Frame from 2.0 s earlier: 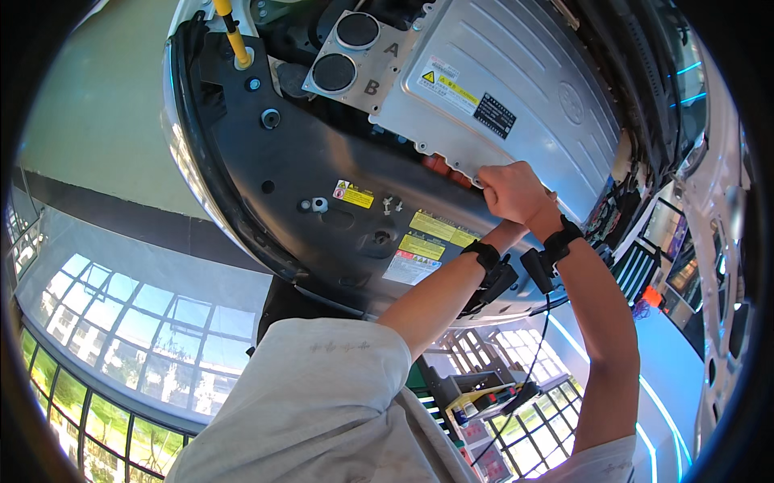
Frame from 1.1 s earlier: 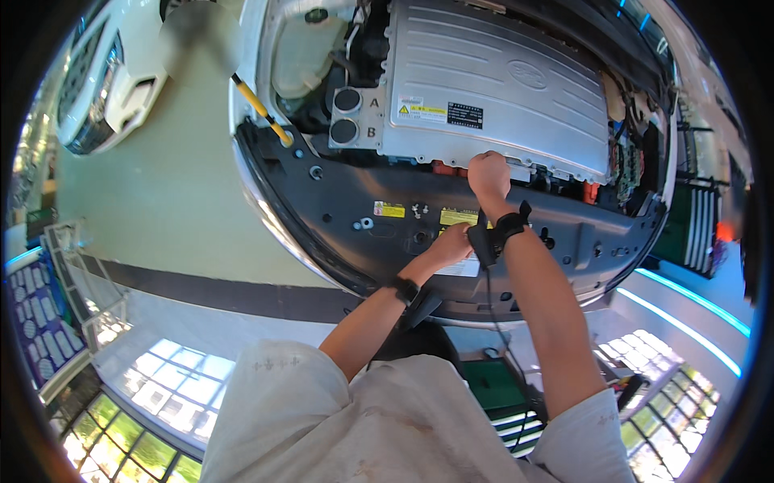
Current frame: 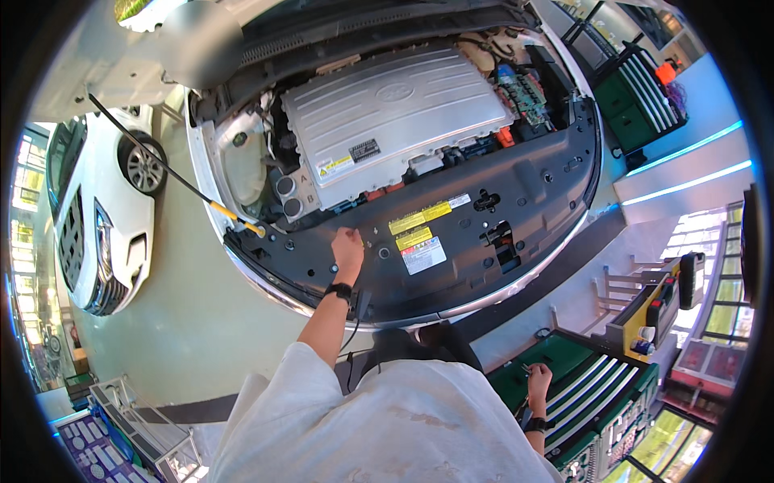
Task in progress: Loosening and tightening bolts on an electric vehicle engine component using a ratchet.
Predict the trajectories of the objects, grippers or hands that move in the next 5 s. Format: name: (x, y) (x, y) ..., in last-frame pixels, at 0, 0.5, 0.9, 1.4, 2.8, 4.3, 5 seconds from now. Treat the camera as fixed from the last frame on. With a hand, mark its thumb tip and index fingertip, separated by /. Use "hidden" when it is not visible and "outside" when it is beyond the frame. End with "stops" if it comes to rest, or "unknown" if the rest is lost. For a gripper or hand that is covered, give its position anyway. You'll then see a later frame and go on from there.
ratchet wrench with black handle: (528, 371) (489, 313) (437, 342) (324, 320) (308, 305) (364, 216) hidden
small silver bolt: (374, 261) (375, 300) (399, 338) (314, 309) (293, 296) hidden hidden
left hand: (360, 226)/(356, 228) (367, 293)/(368, 290) (392, 337)/(395, 329) (306, 307)/(311, 303) (288, 290)/(293, 289) (359, 207)/(362, 209) (353, 220)/(354, 217)
right hand: (535, 364)/(530, 365) (491, 312)/(484, 303) (435, 346)/(427, 337) (326, 322)/(322, 318) (295, 304)/(293, 292) (362, 209)/(368, 207) (361, 192)/(367, 192)

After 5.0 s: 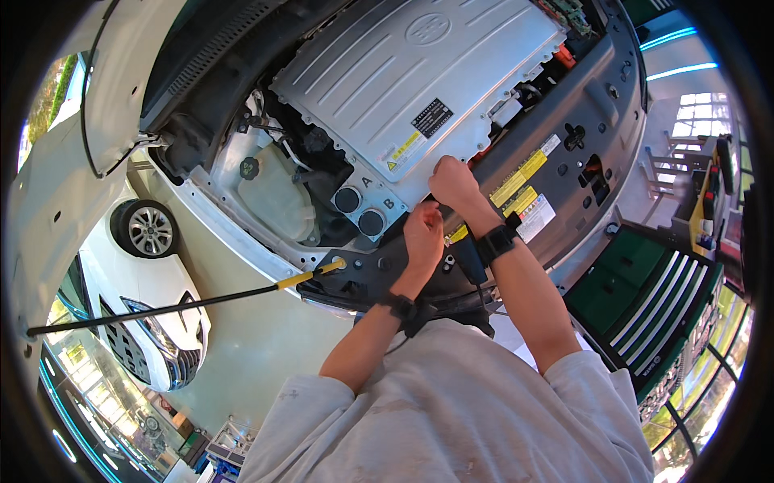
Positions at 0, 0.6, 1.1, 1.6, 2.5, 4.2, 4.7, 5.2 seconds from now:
ratchet wrench with black handle: hidden hidden (460, 182) (459, 172) (460, 178) (452, 176) (471, 173) (475, 148)
left hand: (444, 209)/(443, 204) (449, 175)/(442, 172) (450, 182)/(449, 177) (451, 177)/(447, 174) (457, 179)/(453, 173) stops
right hand: (440, 173)/(444, 168) (437, 162)/(451, 159) (451, 183)/(462, 175) (453, 179)/(463, 173) (461, 183)/(470, 179) (462, 177)/(461, 172) (469, 174)/(464, 160) (469, 171)/(477, 167)

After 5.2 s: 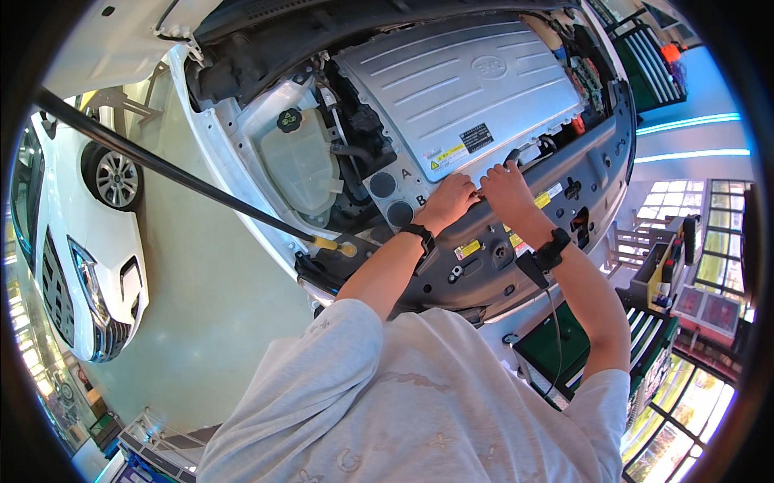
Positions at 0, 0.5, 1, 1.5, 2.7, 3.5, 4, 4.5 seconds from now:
ratchet wrench with black handle: (501, 170) (482, 189) (501, 166) (486, 188) (489, 158) (489, 193) stops

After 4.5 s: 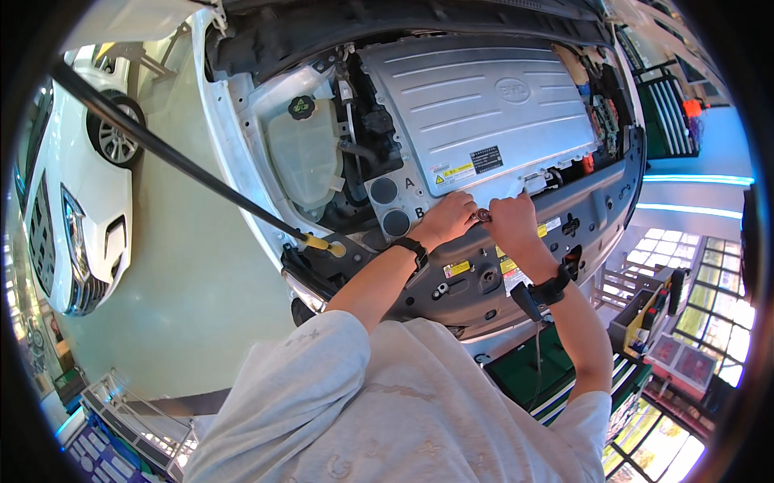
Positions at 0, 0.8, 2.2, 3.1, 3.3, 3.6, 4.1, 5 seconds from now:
ratchet wrench with black handle: (486, 215) hidden (460, 216) (482, 191) (486, 186) hidden hidden hidden
left hand: (475, 219)/(472, 212) (461, 218)/(464, 202) (463, 214)/(464, 207) (451, 212)/(452, 206) (451, 209)/(455, 205) (454, 212)/(457, 208) (458, 217)/(460, 210) (459, 206)/(454, 202)
right hand: (488, 216)/(496, 214) (473, 219)/(474, 217) (474, 225)/(476, 221) (470, 225)/(469, 221) (473, 216)/(471, 213) (471, 230)/(469, 229) (466, 224)/(466, 223) (466, 217)/(470, 215)

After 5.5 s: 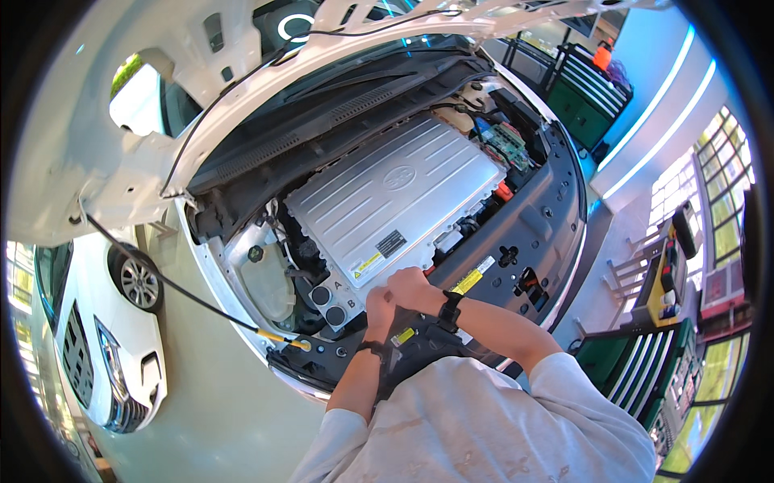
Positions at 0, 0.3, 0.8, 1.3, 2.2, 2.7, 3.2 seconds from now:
left hand: (395, 289)/(391, 292) (396, 289)/(395, 290) (399, 286)/(396, 284) (403, 284)/(400, 282) (402, 282)/(399, 282) (403, 283)/(400, 279) (379, 386)/(379, 381)
right hand: (395, 292)/(400, 286) (403, 289)/(407, 285) (395, 287)/(404, 278) (406, 281)/(409, 273) (403, 280)/(412, 272) (404, 281)/(410, 274) (399, 282)/(401, 277)

